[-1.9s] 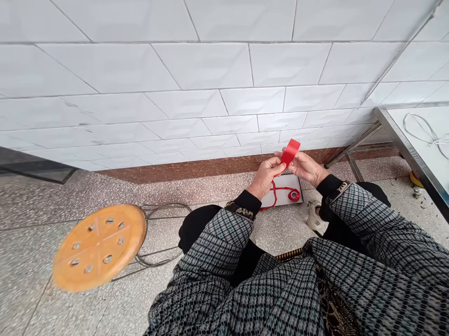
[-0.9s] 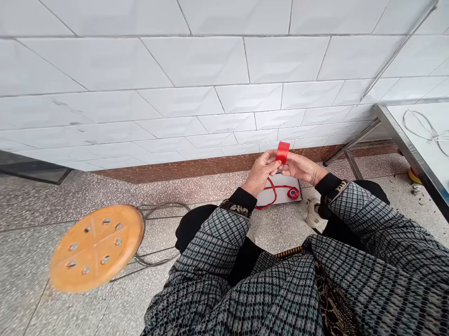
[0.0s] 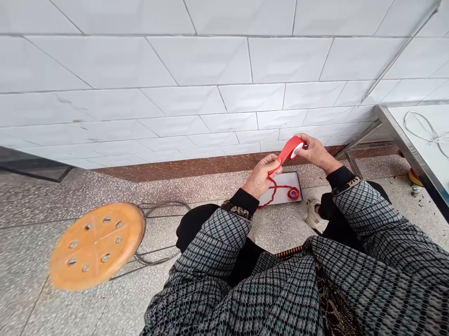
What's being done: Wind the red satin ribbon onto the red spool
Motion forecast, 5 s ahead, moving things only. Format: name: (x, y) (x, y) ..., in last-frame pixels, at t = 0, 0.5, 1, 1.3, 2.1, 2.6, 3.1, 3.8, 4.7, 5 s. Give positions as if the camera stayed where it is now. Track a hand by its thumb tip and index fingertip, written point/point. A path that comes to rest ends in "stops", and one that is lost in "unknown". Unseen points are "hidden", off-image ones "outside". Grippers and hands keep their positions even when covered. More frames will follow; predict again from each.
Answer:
red ribbon spool with white core: (296, 147) (298, 143) (303, 138) (302, 138) (294, 151) (288, 153) (294, 153) (354, 89) outside outside
red satin ribbon: (271, 177) (273, 178) (273, 179) (272, 178) (269, 195) (272, 188) (271, 182) (286, 170) (350, 168) (348, 191)
left hand: (283, 159)/(275, 163) (283, 155)/(272, 171) (285, 158)/(281, 160) (281, 155)/(273, 163) (289, 162)/(290, 150) (288, 164)/(285, 154) (283, 160)/(282, 160) (325, 140)/(299, 148) (286, 104)/(283, 114) unknown
right hand: (296, 151)/(291, 141) (294, 147)/(290, 141) (297, 144)/(297, 133) (296, 142)/(296, 134) (287, 148)/(282, 148) (284, 153)/(278, 150) (292, 157)/(287, 146) (349, 93)/(344, 69) outside outside

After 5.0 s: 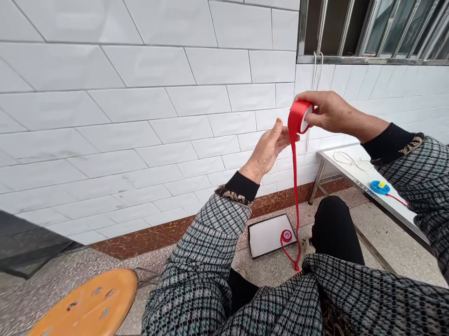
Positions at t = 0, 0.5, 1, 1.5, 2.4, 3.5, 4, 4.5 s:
red ribbon spool with white core: (301, 117) (277, 141) (268, 167) (271, 183) (280, 180) (273, 180) stops
red satin ribbon: (296, 191) (270, 191) (261, 203) (261, 208) (266, 206) (269, 207) stops
left hand: (282, 114)/(296, 133) (273, 142)/(270, 152) (262, 170)/(261, 174) (258, 177)/(258, 188) (266, 181)/(262, 189) (266, 182)/(267, 197) (272, 186)/(273, 196) (271, 187)/(268, 198)
right hand: (302, 119)/(292, 111) (284, 140)/(272, 136) (273, 166)/(264, 163) (273, 184)/(265, 180) (281, 181)/(276, 175) (271, 181)/(268, 181) (269, 182)/(267, 185) (270, 184)/(269, 185)

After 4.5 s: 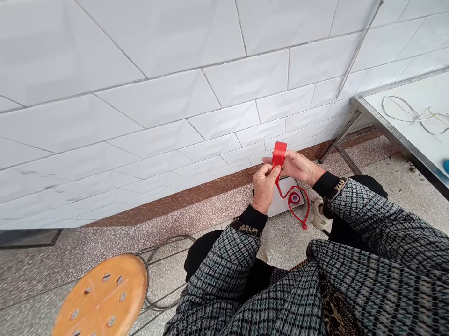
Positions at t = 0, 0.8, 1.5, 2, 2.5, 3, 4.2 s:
red ribbon spool with white core: (279, 153) (280, 154) (280, 157) (283, 164) (286, 161) (288, 151) (279, 158)
red satin ribbon: (279, 190) (279, 195) (280, 193) (275, 200) (279, 191) (275, 196) (280, 196)
left hand: (281, 163)/(276, 176) (283, 165)/(276, 171) (285, 166)/(277, 158) (282, 173)/(278, 168) (277, 174)/(271, 177) (280, 175)/(273, 179) (284, 171)/(275, 176)
right hand: (277, 155)/(275, 156) (276, 157)/(272, 157) (277, 160)/(272, 161) (287, 167)/(278, 160) (292, 163)/(282, 157) (290, 156)/(282, 147) (275, 163)/(273, 165)

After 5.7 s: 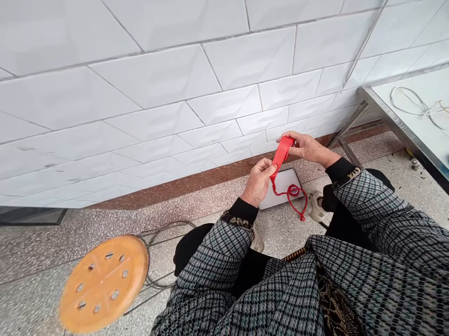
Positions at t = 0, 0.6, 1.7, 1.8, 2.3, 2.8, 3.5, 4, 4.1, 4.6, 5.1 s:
red ribbon spool with white core: (287, 146) (282, 147) (279, 153) (279, 153) (277, 156) (282, 150) (281, 142) (281, 145) (282, 143) (282, 145) (286, 141)
red satin ribbon: (274, 189) (278, 187) (270, 193) (269, 193) (267, 194) (268, 194) (266, 187) (271, 186) (265, 188) (266, 192) (272, 185)
left hand: (279, 165)/(270, 168) (279, 166)/(275, 168) (281, 164)/(273, 156) (281, 165)/(274, 154) (281, 166)/(274, 156) (279, 164)/(274, 160) (277, 164)/(274, 165) (277, 166)/(278, 172) (275, 166)/(274, 172) (280, 165)/(279, 171) (285, 155)/(285, 162)

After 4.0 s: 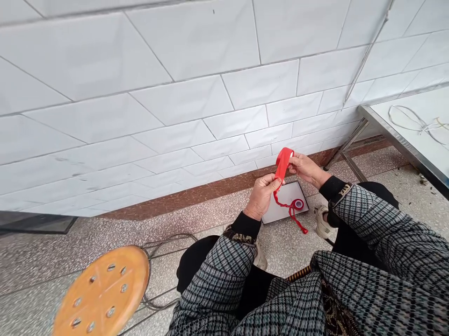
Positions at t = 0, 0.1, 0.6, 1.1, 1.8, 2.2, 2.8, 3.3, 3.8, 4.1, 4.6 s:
red ribbon spool with white core: (286, 158) (287, 156) (287, 157) (291, 154) (281, 156) (277, 161) (290, 155) (286, 153) (287, 151) (291, 146) (296, 145)
red satin ribbon: (276, 198) (271, 200) (272, 203) (278, 196) (273, 195) (269, 194) (275, 190) (281, 187) (278, 181) (278, 187) (277, 187)
left hand: (283, 178)/(283, 183) (280, 177)/(280, 183) (285, 177)/(285, 183) (290, 167)/(290, 174) (284, 164)/(278, 159) (279, 167)/(276, 166) (283, 166)/(278, 170) (279, 164)/(275, 173) (276, 164)/(266, 176) (284, 167)/(281, 163) (283, 166)/(280, 163)
right hand: (284, 162)/(284, 160) (285, 162)/(285, 159) (283, 163)/(280, 160) (285, 161)/(282, 159) (280, 162)/(279, 159) (280, 166)/(272, 155) (291, 159)/(284, 149) (285, 158)/(282, 151) (284, 154)/(285, 152) (287, 152)/(285, 147) (289, 150)/(287, 143)

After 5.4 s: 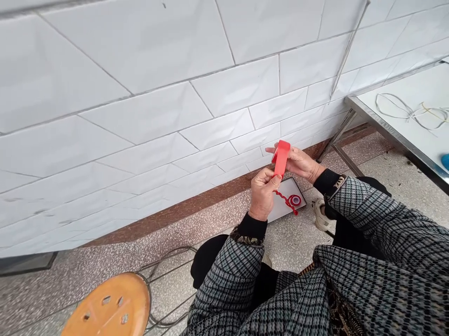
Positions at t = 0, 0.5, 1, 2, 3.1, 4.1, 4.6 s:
red ribbon spool with white core: (282, 152) (280, 156) (278, 160) (280, 162) (284, 156) (289, 178) (291, 160)
red satin ribbon: (279, 194) (277, 197) (278, 202) (275, 199) (278, 196) (265, 201) (272, 204)
left hand: (282, 173)/(273, 182) (282, 172)/(272, 182) (279, 170)/(271, 169) (278, 171)/(272, 167) (281, 172)/(279, 190) (270, 176)/(264, 195) (282, 182)/(276, 199)

